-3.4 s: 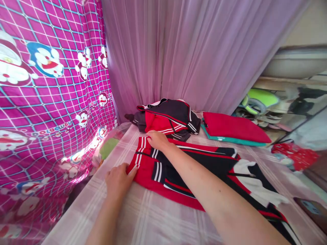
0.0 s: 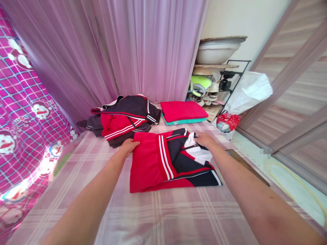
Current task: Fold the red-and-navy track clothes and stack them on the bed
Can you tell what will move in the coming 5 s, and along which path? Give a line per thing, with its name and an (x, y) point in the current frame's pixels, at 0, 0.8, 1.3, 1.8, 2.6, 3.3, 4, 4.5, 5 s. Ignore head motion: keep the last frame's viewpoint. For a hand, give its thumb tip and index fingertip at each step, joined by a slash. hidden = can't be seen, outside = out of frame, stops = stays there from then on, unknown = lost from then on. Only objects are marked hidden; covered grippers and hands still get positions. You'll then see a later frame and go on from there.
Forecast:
red-and-navy track jacket: (170, 160) (151, 158) (157, 173) (158, 174) (152, 157) stops
left hand: (143, 141)/(139, 141) (121, 149)/(119, 153) (121, 189)/(113, 190) (146, 132)/(142, 134) (151, 158)/(151, 149) (126, 159)/(127, 160) (130, 159)/(131, 163) (129, 158)/(127, 162) (128, 158)/(126, 161)
right hand: (195, 139)/(194, 139) (181, 150)/(186, 146) unknown

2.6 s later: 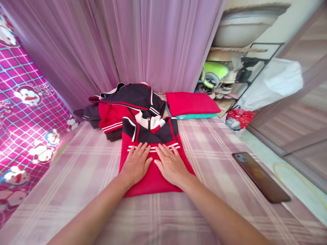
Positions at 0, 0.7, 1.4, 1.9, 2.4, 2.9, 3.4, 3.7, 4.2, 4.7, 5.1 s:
red-and-navy track jacket: (152, 155) (153, 156) (154, 156) (155, 157) (154, 157) (153, 157) (154, 154) (154, 154) (155, 156) (156, 165) (155, 161)
left hand: (151, 157)/(152, 147) (124, 156)/(125, 157) (128, 157)/(129, 160) (126, 156)/(125, 159) (125, 156)/(124, 158) (122, 155)/(120, 146) (144, 158)/(142, 146) (143, 155)/(142, 146) (131, 197)/(138, 170) (127, 197)/(137, 180) (144, 142)/(144, 134)
right hand: (156, 155)/(155, 144) (183, 152)/(181, 153) (181, 152)/(179, 157) (183, 152)/(185, 155) (182, 150)/(181, 153) (185, 151)/(183, 142) (164, 156)/(165, 146) (173, 154)/(170, 146) (189, 184)/(181, 165) (196, 200)/(186, 179) (168, 150)/(164, 147)

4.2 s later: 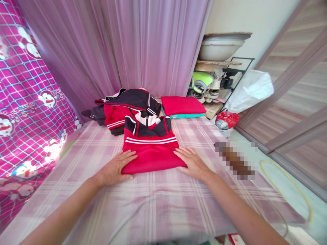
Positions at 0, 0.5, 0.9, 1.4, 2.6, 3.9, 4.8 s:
red-and-navy track jacket: (152, 146) (153, 150) (152, 151) (151, 154) (151, 155) (151, 151) (151, 151)
left hand: (132, 177)/(138, 157) (130, 172)/(137, 162) (143, 136)/(143, 130) (139, 126)/(137, 126) (137, 126)/(141, 124) (127, 144)/(129, 143) (128, 149)/(124, 144)
right hand: (179, 168)/(173, 153) (183, 175)/(176, 162) (162, 140)/(159, 139) (161, 142)/(159, 139) (161, 142)/(159, 139) (178, 139)/(175, 141) (173, 143)/(173, 137)

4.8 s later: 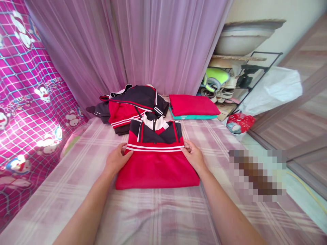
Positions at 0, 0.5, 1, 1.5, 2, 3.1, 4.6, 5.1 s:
left hand: (132, 150)/(127, 145) (147, 161)/(145, 148) (145, 160)/(146, 149) (138, 155)/(142, 151) (139, 156)/(143, 151) (132, 151)/(134, 150) stops
right hand: (181, 147)/(181, 140) (169, 161)/(166, 149) (170, 159)/(167, 149) (174, 158)/(170, 151) (178, 156)/(173, 151) (191, 164)/(181, 155) (192, 175)/(181, 157) (189, 175)/(180, 161)

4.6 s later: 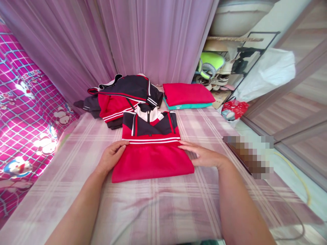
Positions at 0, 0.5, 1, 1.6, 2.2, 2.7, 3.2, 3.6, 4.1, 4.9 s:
red-and-navy track jacket: (152, 146) (151, 146) (152, 147) (150, 146) (148, 172) (150, 151) (148, 150) (149, 151) (153, 150) (153, 150)
left hand: (127, 146)/(129, 144) (126, 146)/(129, 144) (124, 174)/(128, 157) (119, 170)/(124, 156) (96, 158)/(108, 157) (127, 132)/(121, 128) (148, 133)/(147, 126) (151, 135)/(149, 128) stops
right hand: (187, 164)/(176, 147) (184, 164)/(175, 151) (188, 175)/(177, 153) (186, 164)/(175, 155) (197, 150)/(186, 148) (175, 125)/(177, 121) (158, 129)/(157, 121) (160, 134)/(161, 127) (193, 131)/(195, 122) (199, 128)/(200, 125)

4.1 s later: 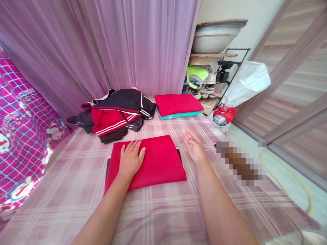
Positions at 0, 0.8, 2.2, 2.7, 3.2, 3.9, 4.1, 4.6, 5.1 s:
left hand: (143, 148)/(141, 141) (143, 149)/(141, 141) (144, 150)/(142, 143) (143, 151)/(142, 143) (143, 149)/(142, 142) (144, 149)/(142, 142) (144, 149)/(143, 142) (143, 149)/(144, 142) (126, 155)/(126, 146)
right hand: (186, 139)/(188, 131) (191, 137)/(192, 133) (191, 137)/(191, 134) (190, 137)/(191, 134) (187, 135)/(187, 133) (172, 139)/(170, 139) (173, 138)/(171, 137) (154, 152)/(153, 144) (168, 151)/(164, 144)

